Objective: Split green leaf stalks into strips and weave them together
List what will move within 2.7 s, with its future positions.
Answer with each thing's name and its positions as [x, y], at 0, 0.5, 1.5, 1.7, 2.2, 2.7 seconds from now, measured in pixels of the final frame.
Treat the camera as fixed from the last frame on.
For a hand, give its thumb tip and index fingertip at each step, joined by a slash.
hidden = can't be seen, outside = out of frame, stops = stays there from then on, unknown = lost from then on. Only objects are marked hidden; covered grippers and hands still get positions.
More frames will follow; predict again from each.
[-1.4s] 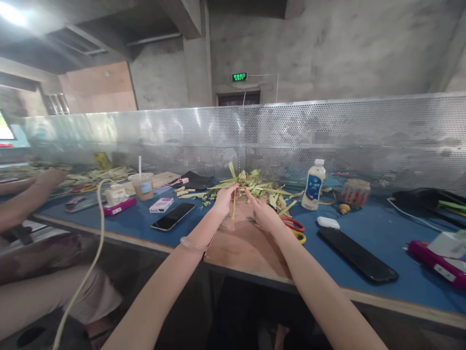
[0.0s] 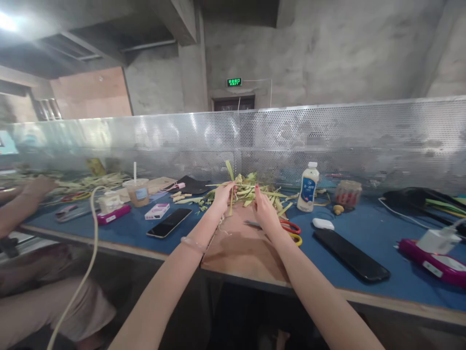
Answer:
partly woven green leaf stalk: [232, 183] [222, 182] [235, 183] [242, 184] [256, 190] [255, 192]
left hand: [237, 183]/[237, 184] [225, 181]/[224, 181] [237, 186]/[237, 185] [244, 189]/[245, 190] [256, 197]/[257, 197] [252, 193]/[256, 197]
right hand: [256, 203]/[254, 186] [258, 209]/[247, 190] [267, 209]/[250, 189] [266, 208]/[251, 188] [261, 206]/[261, 185] [257, 200]/[255, 196]

